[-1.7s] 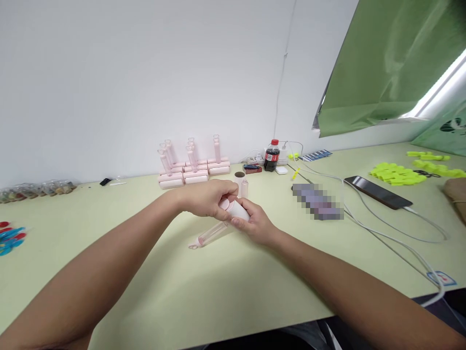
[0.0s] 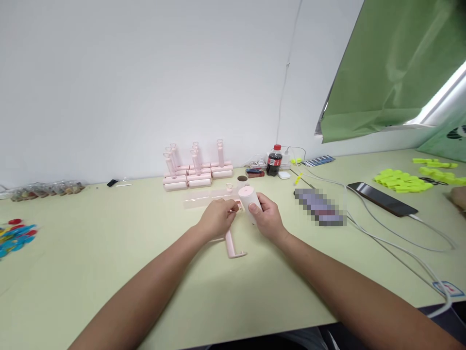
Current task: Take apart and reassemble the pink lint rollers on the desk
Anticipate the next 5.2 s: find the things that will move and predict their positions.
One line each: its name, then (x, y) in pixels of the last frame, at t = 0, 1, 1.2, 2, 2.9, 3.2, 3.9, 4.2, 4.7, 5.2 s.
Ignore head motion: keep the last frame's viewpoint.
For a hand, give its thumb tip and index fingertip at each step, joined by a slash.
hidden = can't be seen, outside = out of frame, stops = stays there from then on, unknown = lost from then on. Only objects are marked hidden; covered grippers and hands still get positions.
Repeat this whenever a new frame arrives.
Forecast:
white lint paper roll: (250, 202) (236, 221) (235, 223) (235, 223) (244, 212) (245, 205) (244, 211) stops
round pink end cap: (246, 191) (223, 220) (222, 223) hidden (201, 218) hidden hidden hidden hidden hidden
round pink end cap: hidden hidden hidden hidden hidden hidden (232, 222) (231, 220) (226, 218) (212, 220)
left hand: (233, 213)/(236, 215) (227, 230)/(225, 215) (227, 232)/(226, 216) (227, 232)/(222, 219) (206, 221)/(202, 219) (229, 225)/(226, 215) (235, 230)/(236, 214) (233, 230)/(235, 214) (231, 229)/(235, 209) (217, 223)/(215, 210)
right hand: (249, 203)/(246, 201) (231, 231)/(228, 219) (230, 233)/(227, 221) (232, 233)/(230, 223) (242, 206)/(239, 203) (244, 208)/(245, 204) (244, 204)/(234, 205) stops

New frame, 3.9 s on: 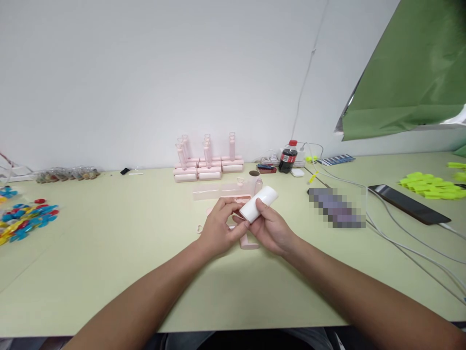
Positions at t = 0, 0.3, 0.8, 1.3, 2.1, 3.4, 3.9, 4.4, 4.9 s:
white lint paper roll: (258, 204) (258, 205) (258, 203) (259, 203) (249, 206) (183, 187) stops
pink roller frame: (245, 240) (245, 240) (245, 240) (245, 240) (245, 240) (244, 235) (242, 224) (239, 220) (241, 226)
round pink end cap: (242, 215) (241, 214) (236, 211) (221, 212) (202, 213) stops
left hand: (245, 223)/(247, 208) (243, 224)/(246, 208) (240, 222)/(246, 203) (227, 215)/(226, 202) (204, 215)/(201, 215) (189, 189)/(180, 184) (236, 234)/(231, 233) (229, 224)/(236, 220) (232, 230)/(240, 230)
right hand: (256, 198)/(245, 199) (254, 198)/(244, 199) (259, 195)/(247, 198) (256, 197)/(247, 200) (240, 214)/(242, 207) (240, 228)/(240, 226) (240, 229)/(247, 225) (236, 224)/(236, 230) (238, 228)/(240, 241)

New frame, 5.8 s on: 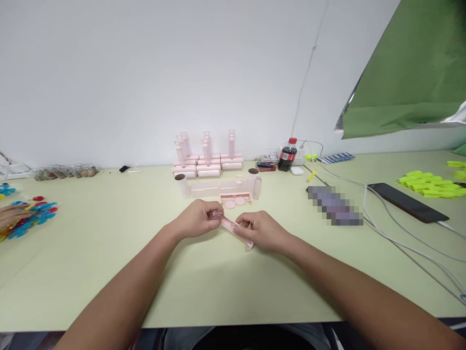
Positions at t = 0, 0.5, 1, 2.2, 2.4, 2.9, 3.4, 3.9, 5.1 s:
pink roller frame: (236, 230) (204, 194) (204, 197) stops
translucent pink handle tube: (216, 213) hidden hidden (222, 210) (212, 207) (178, 191) stops
left hand: (216, 220)/(219, 221) (190, 196)/(184, 200) (191, 201)/(187, 204) (229, 202)/(228, 213) (206, 188)/(214, 206) (186, 192)/(177, 201) (186, 195)/(175, 196) (227, 237)/(216, 214) (198, 204)/(198, 207)
right hand: (235, 228)/(239, 234) (236, 223)/(235, 227) (235, 226)/(235, 229) (234, 226)/(233, 236) (233, 235)/(240, 243) (234, 228)/(232, 218) (230, 230)/(228, 225) stops

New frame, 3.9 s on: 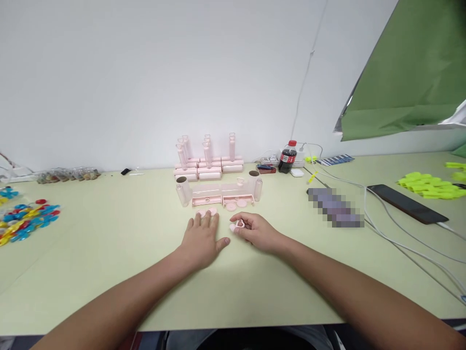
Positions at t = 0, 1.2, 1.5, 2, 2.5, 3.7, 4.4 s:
pink heart loop cap: (236, 226) (236, 226) (236, 227) (237, 226) (218, 190) (205, 183) (205, 183)
pink roller head with white roll: (232, 168) (232, 168) (232, 168) (232, 168) (232, 168) (232, 168) (235, 150)
translucent pink handle tube: (232, 151) (232, 151) (232, 151) (232, 151) (232, 151) (232, 152) (240, 129)
pink heart loop cap: (232, 137) (232, 137) (232, 137) (232, 137) (232, 137) (232, 137) (242, 113)
left hand: (228, 238)/(217, 216) (200, 206)/(200, 209) (212, 211)/(210, 217) (209, 205)/(210, 210) (199, 211)/(196, 219) (204, 208)/(202, 216) (204, 207)/(204, 215)
right hand: (232, 228)/(231, 224) (232, 230)/(230, 226) (232, 230)/(229, 225) (232, 229)/(230, 224) (218, 191)/(212, 186) (230, 162)/(229, 147) (237, 135)/(234, 124)

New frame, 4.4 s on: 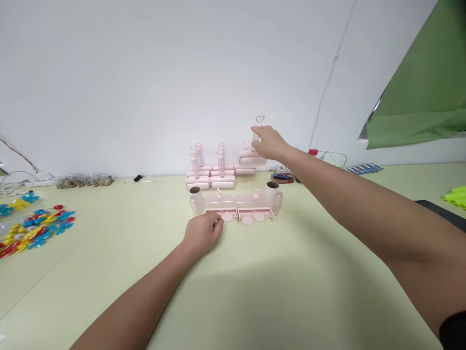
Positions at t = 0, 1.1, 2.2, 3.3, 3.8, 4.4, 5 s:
pink roller head with white roll: (253, 159) (255, 220) (248, 260) (248, 264) stops
translucent pink handle tube: (257, 137) (400, 198) (299, 230) (311, 210) (302, 211) (298, 211) (298, 211)
pink heart loop cap: (260, 121) (423, 193) (273, 218) (229, 209) (248, 217) (288, 230) (287, 232)
clear roller cover: (252, 162) (251, 219) (247, 255) (247, 259) stops
left hand: (219, 220)/(218, 228) (259, 220)/(253, 214) (253, 255)/(238, 258) (232, 205)/(225, 217) (253, 217)/(248, 220) (287, 232)/(283, 229) (286, 234)/(266, 229)
right hand: (254, 143)/(250, 132) (332, 194)/(330, 202) (282, 235)/(292, 237) (303, 211)/(298, 205) (283, 212)/(287, 202) (294, 218)/(286, 205) (304, 209)/(301, 208)

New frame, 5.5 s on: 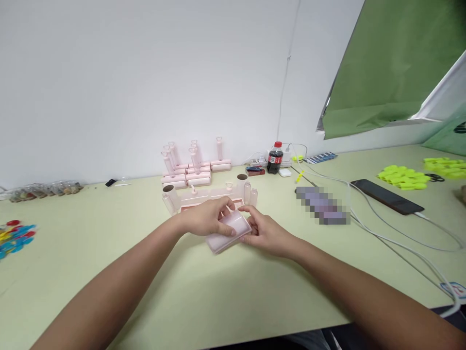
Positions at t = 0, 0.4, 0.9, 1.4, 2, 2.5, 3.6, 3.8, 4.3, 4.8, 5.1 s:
pink roller head with white roll: (229, 232) (231, 232) (235, 252) (234, 259) stops
pink heart loop cap: hidden hidden hidden hidden (253, 218) (249, 205) (242, 205) stops
clear roller cover: (227, 229) (229, 227) (221, 213) (243, 218) (235, 214) stops
left hand: (233, 232)/(234, 212) (237, 230)/(238, 214) (225, 214)/(222, 199) (242, 225)/(244, 212) (238, 220)/(242, 202) (223, 219)/(224, 206) (224, 217)/(224, 205) (222, 189)/(222, 184) (227, 190)/(225, 183) (234, 202)/(223, 182) (231, 198)/(222, 181)
right hand: (242, 238)/(236, 213) (241, 234)/(236, 221) (240, 243)/(238, 236) (249, 228)/(259, 234) (254, 218)/(257, 223) (250, 205)/(248, 206) (248, 207)/(243, 204) (256, 201)/(252, 202) (256, 206)/(253, 206) (255, 204)/(255, 199) (254, 206)/(253, 200)

